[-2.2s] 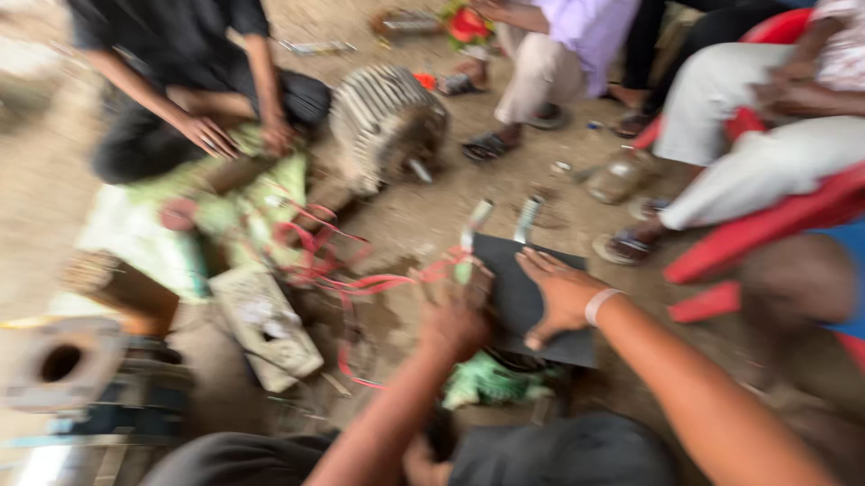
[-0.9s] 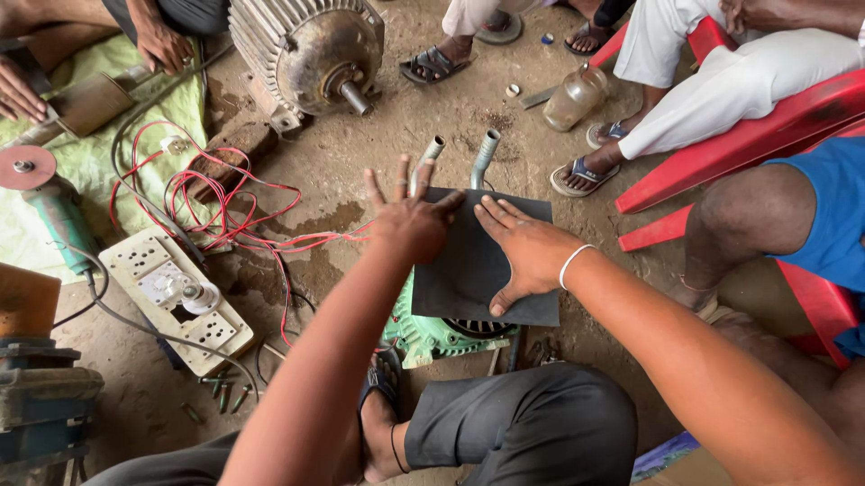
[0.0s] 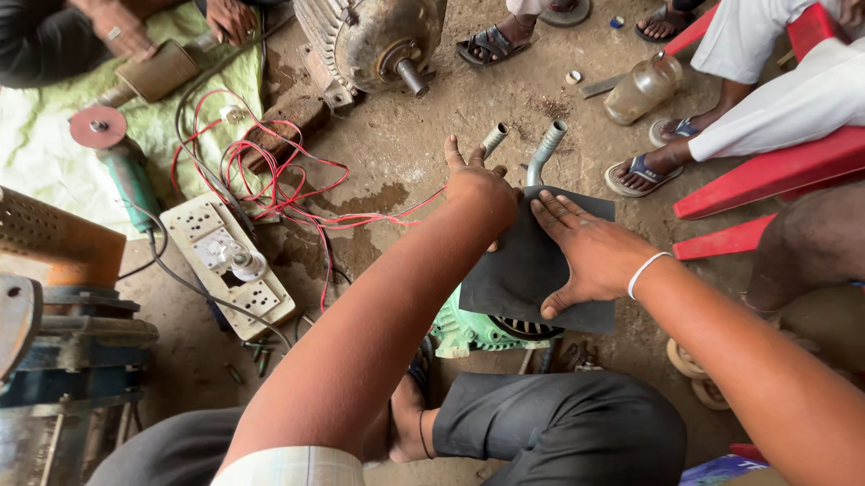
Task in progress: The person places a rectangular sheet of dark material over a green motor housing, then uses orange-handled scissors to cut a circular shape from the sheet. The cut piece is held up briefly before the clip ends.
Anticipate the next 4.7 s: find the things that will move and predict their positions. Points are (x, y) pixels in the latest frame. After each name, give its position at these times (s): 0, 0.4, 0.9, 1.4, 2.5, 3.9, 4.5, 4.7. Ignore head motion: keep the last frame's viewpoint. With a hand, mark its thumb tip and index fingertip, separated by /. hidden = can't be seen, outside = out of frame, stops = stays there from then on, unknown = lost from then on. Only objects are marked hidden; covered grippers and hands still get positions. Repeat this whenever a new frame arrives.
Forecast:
dark grey sheet: (538, 259) (547, 258) (546, 261) (538, 262) (524, 258) (540, 251) (643, 91) (623, 138)
left hand: (489, 253)/(519, 194) (497, 265)/(521, 209) (499, 277)/(528, 203) (527, 321)/(526, 202) (524, 324)/(515, 194) (534, 311)/(530, 187) (333, 211)/(281, 140) (405, 222)/(328, 134)
right hand: (549, 320)/(540, 199) (559, 322)/(544, 204) (560, 323)/(548, 195) (548, 322)/(535, 188) (542, 313)/(576, 227) (601, 328)/(597, 287) (723, 198)/(732, 166) (716, 222)/(720, 192)

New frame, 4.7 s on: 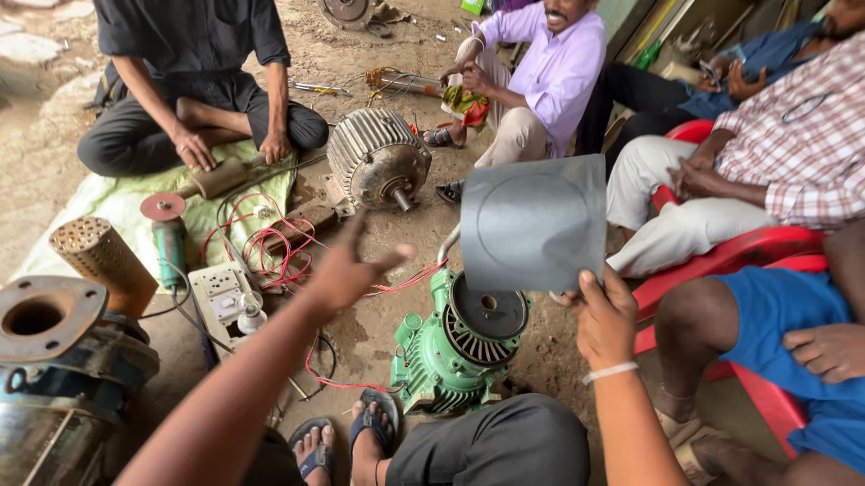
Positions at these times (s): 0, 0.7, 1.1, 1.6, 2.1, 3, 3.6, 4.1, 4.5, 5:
dark grey sheet: (532, 225) (422, 225) (373, 225) (398, 265) (338, 240) (257, 166) (277, 185) (484, 280) (520, 305) (511, 297)
orange-handled scissors: (414, 128) (414, 128) (414, 128) (414, 128) (414, 128) (414, 128) (557, 153) (474, 253) hidden hidden
left hand: (408, 255)/(360, 207) (416, 234)/(407, 231) (355, 229)/(355, 219) (373, 267)/(373, 257) (327, 245)/(318, 242) (258, 197)/(245, 195) (271, 217)/(262, 214) (435, 302)/(442, 290) (481, 318)/(491, 303) (471, 307)/(485, 285)
right hand: (584, 273)/(585, 258) (539, 221)/(529, 214) (489, 127)/(459, 145) (455, 248)/(453, 222) (482, 222)/(480, 204) (530, 128)/(523, 147) (579, 164)/(579, 170) (520, 231)/(519, 217) (497, 269)/(495, 251) (521, 274)/(522, 258)

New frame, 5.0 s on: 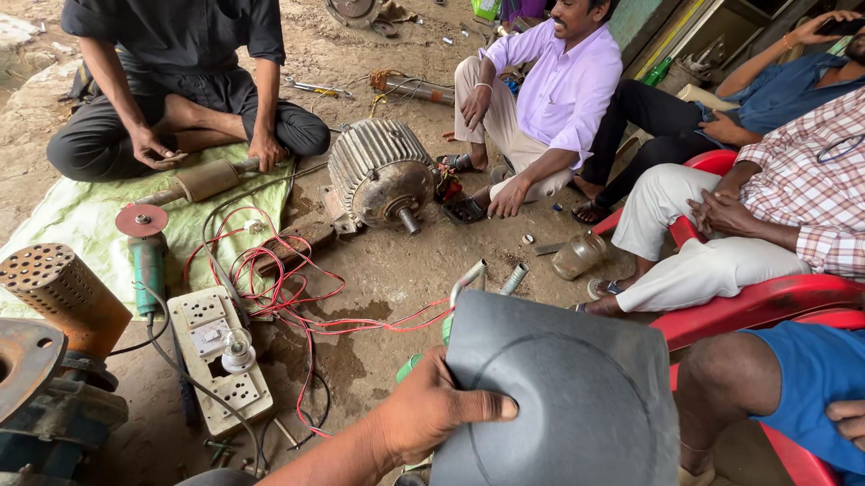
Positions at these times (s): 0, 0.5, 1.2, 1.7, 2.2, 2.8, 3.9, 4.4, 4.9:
dark grey sheet: (557, 402) (542, 405) (459, 355) (432, 351) (431, 364) (442, 380) (451, 403) (446, 406) (441, 421)
orange-handled scissors: hidden hidden (608, 372) (519, 442) (513, 442) (526, 440) (535, 450) (537, 461) (533, 463)
left hand: (508, 415)/(520, 377) (492, 418)/(504, 379) (429, 348)/(435, 334) (406, 342)/(410, 313) (405, 353)/(411, 332) (417, 367)/(421, 347) (425, 386)/(430, 350) (421, 391)/(427, 360) (418, 407)/(428, 370)
right hand: (550, 343)/(551, 323) (583, 388)/(586, 371) (603, 422)/(572, 394) outside/(511, 479) outside/(504, 483) outside/(510, 483) outside outside outside

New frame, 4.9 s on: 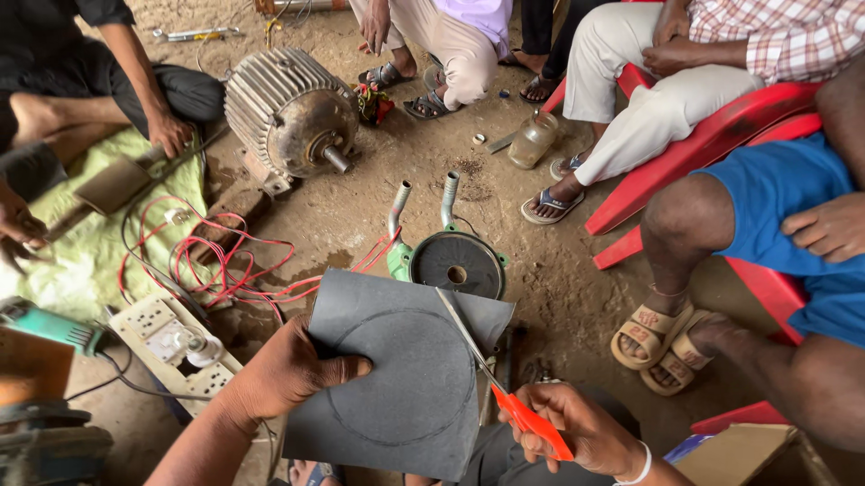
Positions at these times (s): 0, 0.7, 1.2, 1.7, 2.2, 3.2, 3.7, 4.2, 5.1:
dark grey sheet: (399, 375) (389, 381) (389, 391) (388, 401) (395, 422) (386, 437) (402, 422) (433, 300) (424, 321)
orange-handled scissors: (497, 387) (497, 394) (499, 399) (507, 404) (499, 411) (506, 426) (513, 415) (516, 357) (509, 376)
left hand: (368, 371)/(376, 328) (365, 376)/(373, 336) (368, 388)/(380, 346) (367, 395)/(378, 365) (375, 411)/(382, 388) (367, 428)/(364, 410) (380, 418)/(382, 382) (397, 328)/(381, 269) (388, 332)/(369, 271)
right hand: (536, 422)/(510, 423) (527, 449)/(513, 434) (528, 460)/(518, 444) (539, 466)/(531, 447) (536, 473)/(524, 449) (543, 479)/(548, 469) (551, 467)/(544, 451) (513, 409)/(503, 389) (531, 435)/(506, 420)

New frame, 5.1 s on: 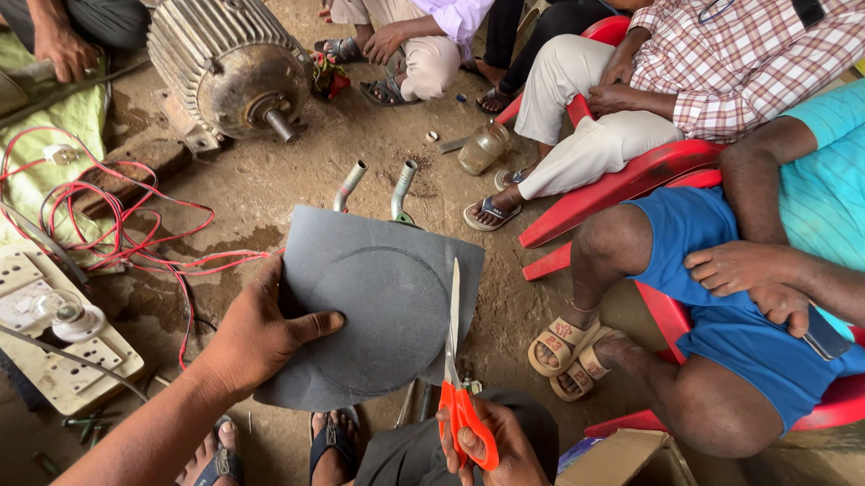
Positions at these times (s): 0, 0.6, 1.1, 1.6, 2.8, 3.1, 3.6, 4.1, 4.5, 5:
dark grey sheet: (378, 313) (381, 327) (366, 327) (371, 336) (356, 363) (355, 367) (353, 373) (357, 393) (352, 393) (344, 400)
orange-handled scissors: (450, 375) (460, 377) (459, 393) (460, 391) (458, 401) (463, 403) (469, 410) (461, 411) (461, 415) (463, 422)
left hand: (341, 321)/(322, 254) (340, 337)/(318, 269) (328, 340)/(309, 254) (336, 346)/(322, 286) (331, 367)/(331, 297) (327, 372)/(333, 296) (324, 379)/(333, 302) (332, 396)/(339, 312) (323, 397)/(334, 328) (315, 406)/(335, 330)
right hand: (469, 435)/(440, 419) (484, 437)/(451, 418) (476, 453)/(456, 439) (483, 454)/(457, 437) (481, 454)/(465, 440) (485, 458)/(474, 446) (490, 460)/(485, 452) (487, 467)/(478, 450) (490, 472)/(477, 455) (494, 475)/(487, 462)

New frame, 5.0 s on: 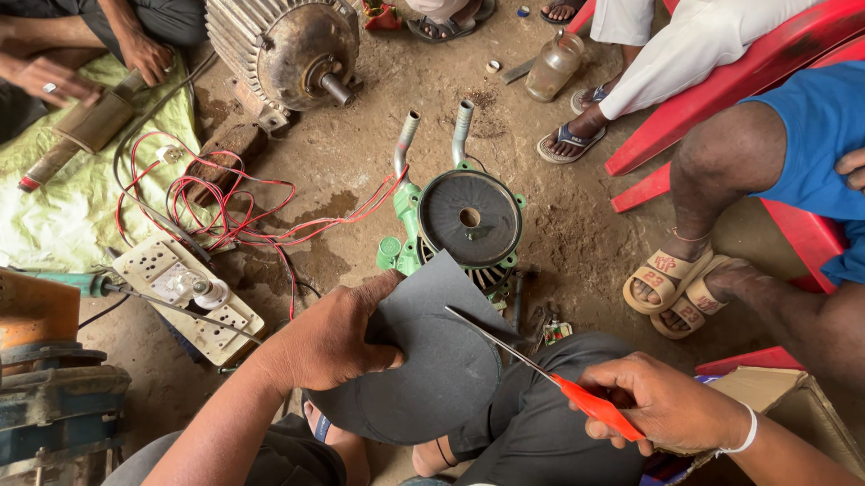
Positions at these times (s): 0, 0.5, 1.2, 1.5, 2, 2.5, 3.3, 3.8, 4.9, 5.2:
dark grey sheet: (422, 359) (449, 222) (433, 236) (442, 259) (442, 262) (436, 266) (438, 291) (435, 301) (434, 328) (434, 325)
orange-handled scissors: (550, 377) (530, 308) (509, 321) (520, 323) (527, 327) (529, 336) (539, 352) (542, 362) (535, 365) (535, 369)
left hand: (394, 365)/(406, 291) (355, 273)/(390, 229) (401, 263)/(382, 230) (403, 273)/(406, 258) (401, 273)/(400, 260) (392, 280)/(388, 259) (396, 296)/(391, 273) (397, 302)/(384, 279) (399, 322)/(387, 305) (404, 321)/(400, 301)
right hand: (587, 432)/(579, 417) (531, 368)/(517, 345) (504, 372)/(496, 355) (541, 384)/(511, 362) (538, 386)/(520, 367) (539, 395)/(527, 377) (559, 411)/(542, 396) (563, 418)/(551, 406) (565, 420)/(551, 410) (563, 420)/(552, 414)

